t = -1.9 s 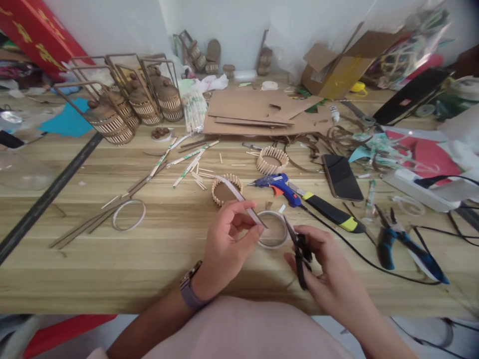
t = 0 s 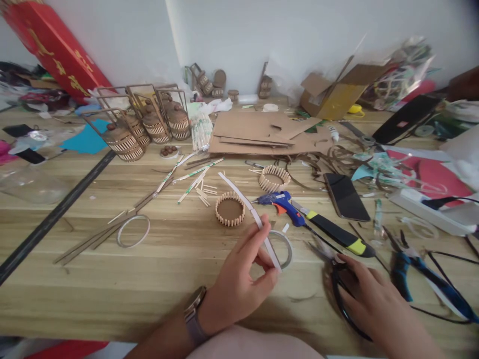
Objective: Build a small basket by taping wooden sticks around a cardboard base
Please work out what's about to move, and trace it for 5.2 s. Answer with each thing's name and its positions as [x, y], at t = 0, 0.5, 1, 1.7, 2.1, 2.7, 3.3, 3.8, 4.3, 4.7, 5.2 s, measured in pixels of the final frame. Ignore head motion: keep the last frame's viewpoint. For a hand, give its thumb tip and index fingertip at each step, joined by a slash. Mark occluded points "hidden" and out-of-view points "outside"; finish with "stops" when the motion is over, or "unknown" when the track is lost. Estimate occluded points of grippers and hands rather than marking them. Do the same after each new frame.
taped cardboard strip: [254, 213] [267, 220] [269, 231] [263, 252] [267, 254] [266, 254] [258, 247] [254, 245] [253, 247] [255, 248] [261, 253]
black scissors: [341, 276] [355, 274] [355, 274] [355, 274] [340, 274] [346, 288] [320, 295] [313, 299] [314, 302] [313, 301] [346, 301]
left hand: [270, 270]/[273, 224] [289, 296]/[286, 235] [278, 277]/[282, 260] [273, 259]/[272, 251] [273, 252]/[271, 251] [283, 259]/[277, 260] [280, 254]/[273, 254] [281, 257]/[271, 255] [281, 258]/[271, 257] [281, 260]/[271, 259] [283, 262]/[278, 265]
right hand: [331, 277]/[335, 256] [280, 261]/[282, 277] [296, 273]/[307, 296] [294, 286]/[309, 316] [337, 276]/[337, 260] [326, 298]/[321, 255] [303, 312]/[300, 268] [291, 314]/[291, 271] [293, 307]/[291, 280] [304, 303]/[292, 280] [321, 296]/[313, 272]

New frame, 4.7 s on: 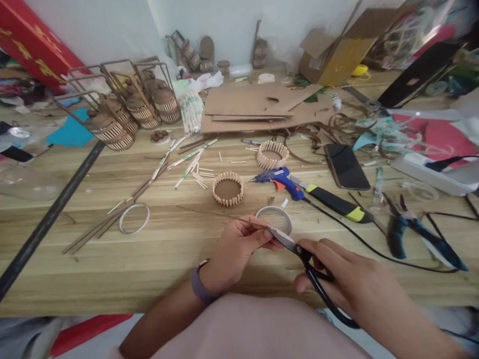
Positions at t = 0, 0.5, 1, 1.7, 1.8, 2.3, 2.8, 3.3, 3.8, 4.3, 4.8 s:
taped cardboard strip: [253, 222] [260, 226] [258, 238] [261, 230] [259, 228] [258, 229] [249, 224] [251, 230] [252, 231] [254, 231] [255, 233]
black scissors: [312, 265] [343, 262] [335, 240] [342, 240] stops
left hand: [280, 231]/[270, 231] [281, 233]/[277, 236] [283, 242]/[280, 249] [275, 234]/[266, 239] [271, 233]/[266, 236] [265, 231]/[261, 234] [259, 227]/[256, 231] [261, 231]/[263, 239] [265, 236]/[266, 244] stops
right hand: [303, 268]/[292, 250] [320, 261]/[312, 240] [331, 240]/[320, 227] [275, 237]/[276, 249] [271, 237]/[273, 250] [272, 232]/[273, 245] [264, 226]/[262, 230] [268, 230]/[266, 237] [271, 232]/[269, 239] [272, 229]/[270, 243] [275, 229]/[275, 246]

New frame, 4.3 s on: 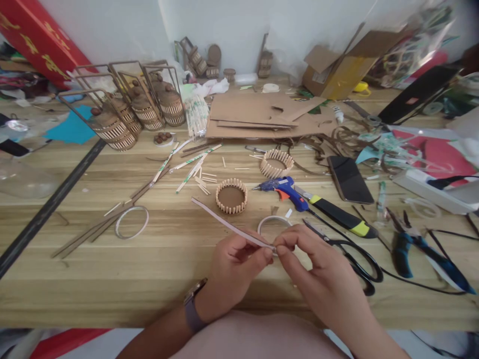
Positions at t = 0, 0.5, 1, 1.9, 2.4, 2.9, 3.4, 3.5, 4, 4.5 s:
taped cardboard strip: [260, 243] [262, 246] [252, 241] [269, 226] [295, 217] [278, 219] [276, 221] [275, 222] [267, 227] [260, 230]
white tape backing paper: hidden [278, 251] [398, 229] hidden hidden hidden hidden hidden hidden hidden
white tape backing paper: hidden hidden hidden [265, 205] [301, 209] [286, 207] [279, 207] [279, 206] [263, 212] [250, 216]
left hand: [274, 249]/[274, 260] [275, 251]/[273, 260] [249, 241]/[248, 245] [273, 260]/[277, 266] [270, 251]/[270, 251] [259, 242]/[260, 243] [260, 242]/[263, 246] [260, 242]/[264, 246] [264, 245]/[267, 249] [264, 245]/[268, 251]
right hand: [280, 243]/[277, 257] [284, 243]/[283, 261] [416, 233]/[411, 246] [259, 232]/[266, 242] [277, 221]/[279, 225] [286, 234]/[286, 246] [276, 249]/[268, 245] [277, 248]/[269, 244] stops

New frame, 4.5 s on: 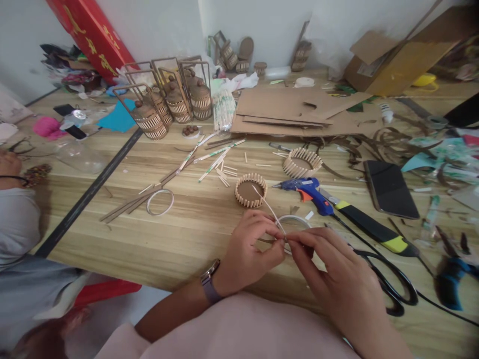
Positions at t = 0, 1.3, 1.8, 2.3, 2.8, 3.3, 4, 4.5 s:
taped cardboard strip: [278, 224] [288, 240] [325, 249] [334, 251] [328, 248] [319, 238] [327, 259] [315, 257]
white tape backing paper: [269, 209] [289, 242] [375, 231] outside outside hidden hidden hidden
left hand: [280, 239]/[285, 245] [284, 245]/[290, 252] [285, 255]/[295, 263] [289, 264]/[300, 278] [287, 263]/[298, 275] [284, 256]/[289, 267] [297, 264]/[289, 268] [263, 216]/[260, 211]
right hand: [295, 241]/[288, 242] [300, 244]/[293, 253] [410, 227]/[407, 232] outside outside outside [307, 273]/[298, 280] [343, 228]/[342, 228]

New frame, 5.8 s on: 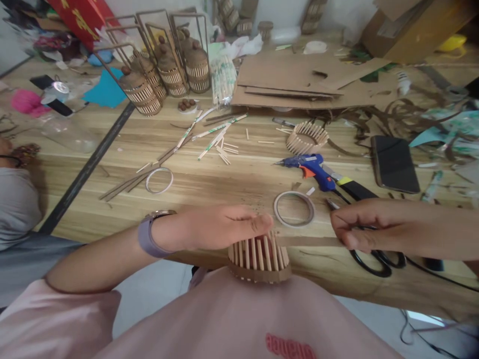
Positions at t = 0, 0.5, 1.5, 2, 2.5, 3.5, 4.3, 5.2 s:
taped cardboard strip: [299, 241] [305, 246] [307, 251] [303, 254] [280, 210] [271, 207] [271, 203] [271, 208]
stick basket with cardboard base: [259, 254] [263, 266] [265, 270] [268, 273] [258, 198] stops
left hand: [282, 224]/[274, 255] [299, 247]/[276, 275] [300, 251]/[263, 276] [282, 258]/[262, 273] [252, 209]/[249, 215] [259, 217]/[249, 212] [272, 216]/[259, 208] [272, 209]/[260, 206]
right hand: [334, 233]/[364, 250] [330, 241]/[364, 254] [334, 251]/[364, 260] [326, 248]/[355, 257] [296, 208]/[309, 214] [284, 204]/[293, 207] [277, 196]/[286, 197] [274, 199]/[278, 203]

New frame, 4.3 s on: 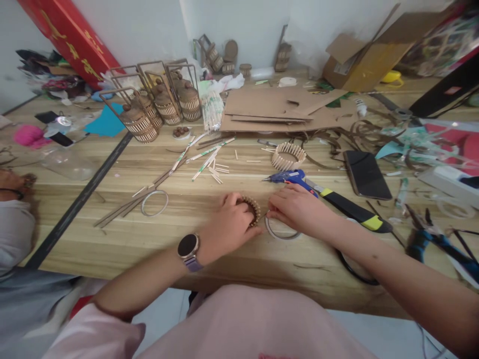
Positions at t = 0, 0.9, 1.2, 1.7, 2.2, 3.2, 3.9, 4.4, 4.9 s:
taped cardboard strip: [262, 218] [262, 223] [262, 221] [261, 225] [259, 217] [266, 233] [261, 212] [257, 225] [262, 225]
left hand: [264, 231]/[251, 224] [263, 224]/[252, 222] [257, 224]/[253, 229] [253, 234]/[246, 237] [256, 237]/[244, 235] [242, 234]/[235, 239] [256, 230]/[246, 232] [245, 243]/[235, 237] [260, 229]/[253, 231]
right hand: [267, 211]/[276, 212] [264, 214]/[268, 217] [263, 218]/[266, 218] [273, 218]/[274, 223] [262, 209]/[264, 211] [288, 232]/[288, 229] [272, 201]/[271, 205] [268, 213]/[266, 218] [269, 214]/[268, 218]

